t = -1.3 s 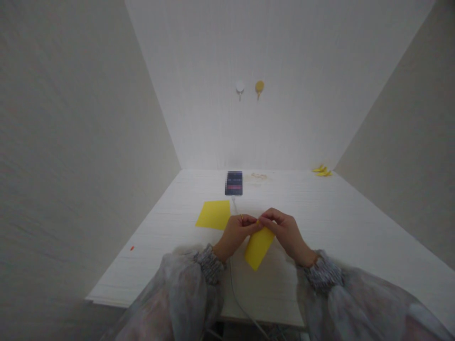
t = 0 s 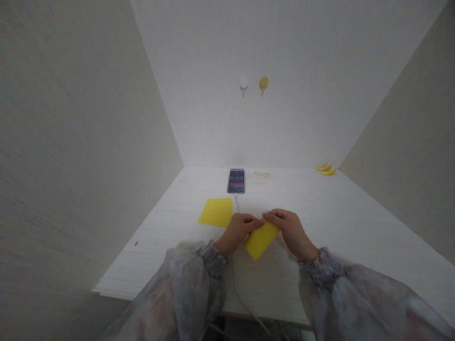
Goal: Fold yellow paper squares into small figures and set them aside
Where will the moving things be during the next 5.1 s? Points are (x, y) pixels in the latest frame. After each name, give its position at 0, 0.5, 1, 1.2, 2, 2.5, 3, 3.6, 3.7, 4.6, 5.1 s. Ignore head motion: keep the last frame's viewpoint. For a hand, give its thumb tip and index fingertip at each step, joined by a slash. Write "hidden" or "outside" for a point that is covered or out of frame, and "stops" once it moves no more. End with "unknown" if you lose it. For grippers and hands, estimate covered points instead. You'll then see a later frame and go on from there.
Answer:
folded yellow paper: (261, 239) (264, 235) (265, 231) (264, 230) (264, 230) (265, 230) (264, 238) (267, 241) (267, 241) (263, 245) (260, 245)
left hand: (263, 221)/(263, 227) (263, 223)/(261, 228) (261, 224)/(262, 227) (260, 224)/(260, 227) (261, 225)/(261, 229) (262, 226)/(260, 229) (263, 234)/(258, 235) (262, 237)/(261, 227) (262, 237)/(263, 233) (256, 241)/(255, 236) (251, 246)/(246, 239)
right hand: (265, 214)/(265, 220) (267, 212)/(268, 217) (270, 210)/(269, 217) (267, 216)/(264, 222) (268, 217)/(266, 223) (267, 217)/(265, 223) (265, 226)/(264, 224) (268, 229)/(266, 233) (268, 228)/(266, 232) (274, 247)/(267, 234) (273, 247)/(265, 235)

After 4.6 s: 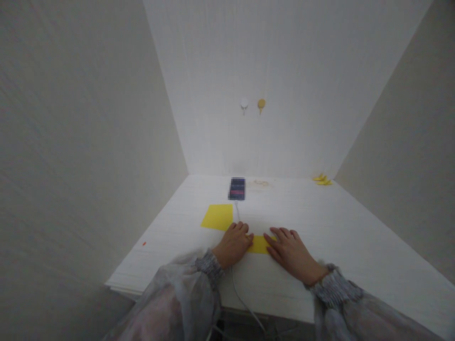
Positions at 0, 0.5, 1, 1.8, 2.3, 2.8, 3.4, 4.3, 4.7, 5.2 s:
folded yellow paper: (260, 244) (258, 245) (256, 245) (260, 245) (262, 239) (260, 222) (265, 223) (264, 230) (266, 225) (268, 227)
left hand: (254, 241)/(253, 237) (250, 245)/(246, 239) (250, 244)/(245, 240) (251, 246)/(245, 239) (263, 237)/(259, 236) (260, 222)/(259, 223) (260, 219)/(263, 218) (258, 216)/(262, 224) (262, 223)/(263, 221) (266, 227)/(267, 224)
right hand: (270, 246)/(264, 236) (269, 246)/(262, 236) (265, 244)/(260, 237) (269, 241)/(271, 234) (266, 228)/(268, 228) (265, 223)/(263, 227) (270, 222)/(263, 218) (273, 229)/(262, 222) (277, 229)/(265, 218) (268, 223)/(268, 225)

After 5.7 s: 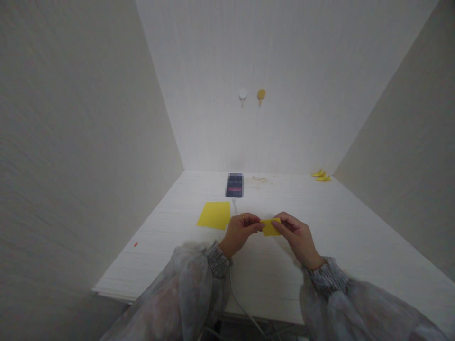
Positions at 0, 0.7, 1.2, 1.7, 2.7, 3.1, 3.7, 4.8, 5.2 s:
folded yellow paper: (271, 227) (271, 228) (270, 232) (267, 236) (266, 226) (264, 225) (262, 238) (262, 238) (259, 230)
left hand: (264, 226)/(261, 224) (263, 224)/(263, 225) (262, 225)/(261, 227) (261, 228)/(258, 230) (258, 220)/(257, 223) (257, 220)/(256, 222) (264, 231)/(262, 232) (266, 230)/(262, 231) (260, 224)/(257, 225)
right hand: (274, 222)/(274, 225) (275, 223)/(275, 226) (275, 222)/(271, 223) (269, 224)/(266, 228) (271, 221)/(267, 225) (271, 224)/(269, 225) (266, 228)/(263, 227) (267, 225)/(268, 234) (267, 228)/(271, 237)

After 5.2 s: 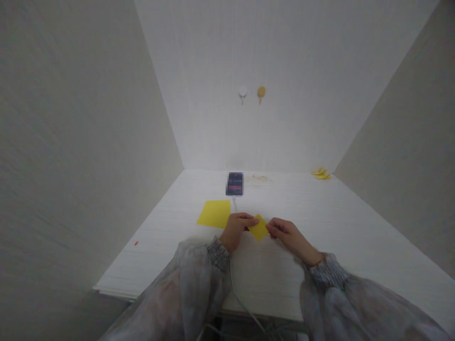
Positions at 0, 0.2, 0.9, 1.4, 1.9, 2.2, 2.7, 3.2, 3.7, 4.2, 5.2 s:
right hand: (267, 225)/(271, 234) (267, 225)/(271, 234) (268, 221)/(268, 228) (267, 221)/(265, 226) (267, 224)/(268, 232) (266, 225)/(267, 233) (265, 229)/(263, 236) (256, 240)/(259, 216) (266, 223)/(262, 223) (266, 224)/(262, 223) (269, 231)/(262, 229)

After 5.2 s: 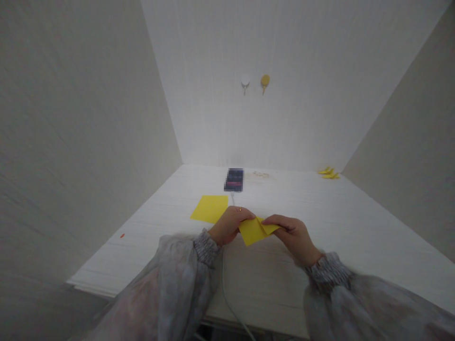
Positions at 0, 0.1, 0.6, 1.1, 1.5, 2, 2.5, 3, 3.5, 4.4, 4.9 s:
right hand: (270, 227)/(262, 224) (270, 227)/(262, 225) (270, 227)/(261, 226) (264, 221)/(260, 226) (264, 222)/(262, 230) (264, 222)/(263, 230) (264, 222)/(262, 231) (264, 222)/(263, 231) (263, 223)/(262, 235) (263, 225)/(265, 237) (266, 226)/(267, 237)

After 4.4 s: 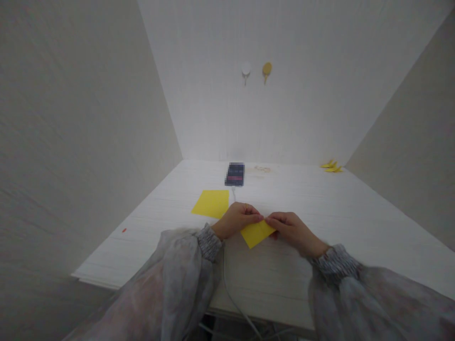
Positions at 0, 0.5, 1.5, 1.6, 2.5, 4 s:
folded yellow paper: (257, 233) (256, 231) (258, 238) (259, 241) (256, 229) (273, 215)
right hand: (265, 220)/(267, 232) (268, 221)/(269, 231) (267, 225)/(266, 232) (266, 228)/(265, 233) (275, 214)/(272, 220) (282, 211)/(278, 200)

